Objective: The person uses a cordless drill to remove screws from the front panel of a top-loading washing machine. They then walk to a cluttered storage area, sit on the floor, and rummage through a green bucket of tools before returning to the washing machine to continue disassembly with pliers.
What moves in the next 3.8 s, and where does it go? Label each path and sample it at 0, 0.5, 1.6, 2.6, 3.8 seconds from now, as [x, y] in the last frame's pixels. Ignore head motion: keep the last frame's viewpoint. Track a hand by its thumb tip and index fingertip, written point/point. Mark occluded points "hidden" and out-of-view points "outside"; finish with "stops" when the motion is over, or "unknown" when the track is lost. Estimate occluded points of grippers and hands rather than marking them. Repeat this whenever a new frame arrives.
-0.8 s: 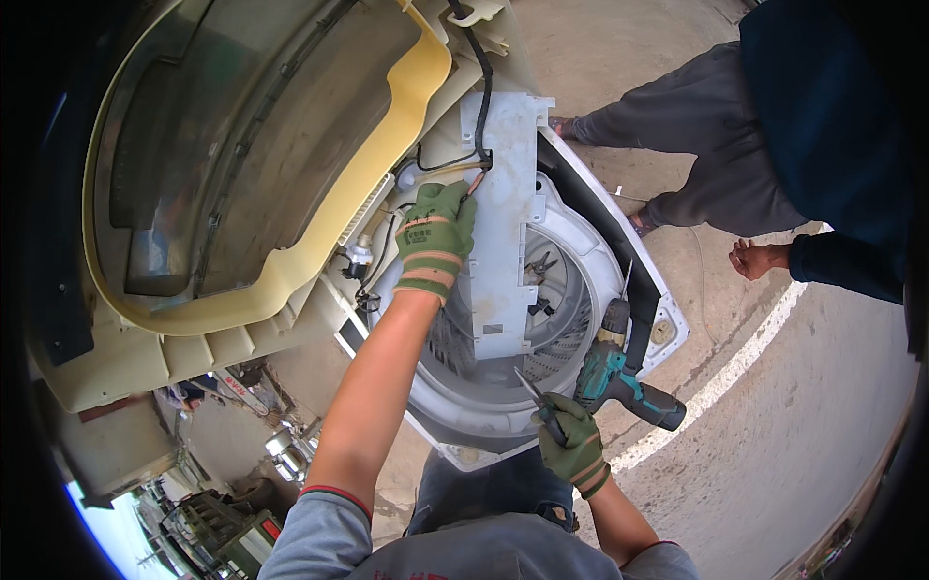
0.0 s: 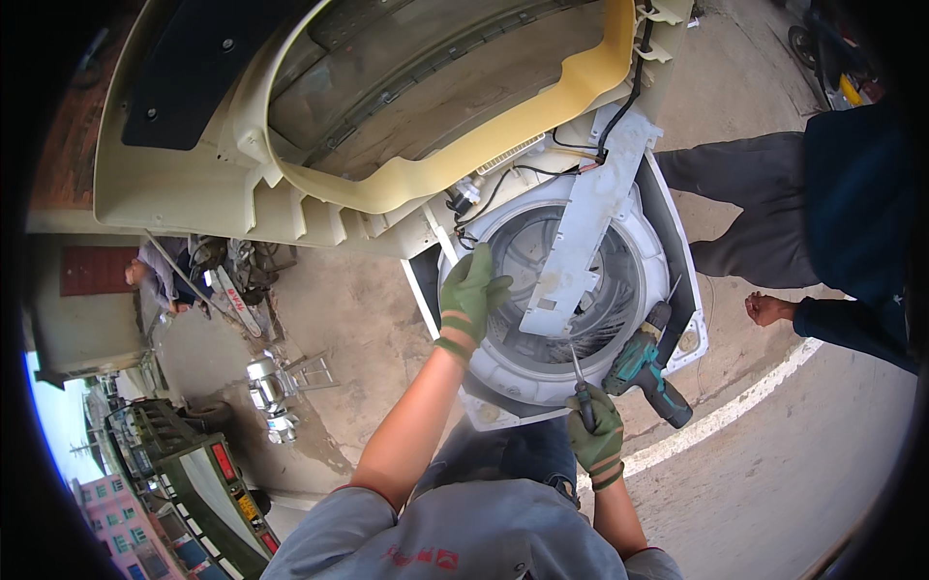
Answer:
dark-handled needle-nose pliers: [582, 389] [563, 427] [486, 406] [489, 403] [481, 448]
left hand: [481, 247]/[481, 253] [482, 242]/[497, 232] [378, 352]/[397, 345] [409, 401]/[420, 394] [578, 494]/[592, 466]
right hand: [574, 416]/[572, 403] [553, 451]/[557, 437] [484, 431]/[492, 412] [497, 425]/[502, 404] [645, 391]/[626, 395]

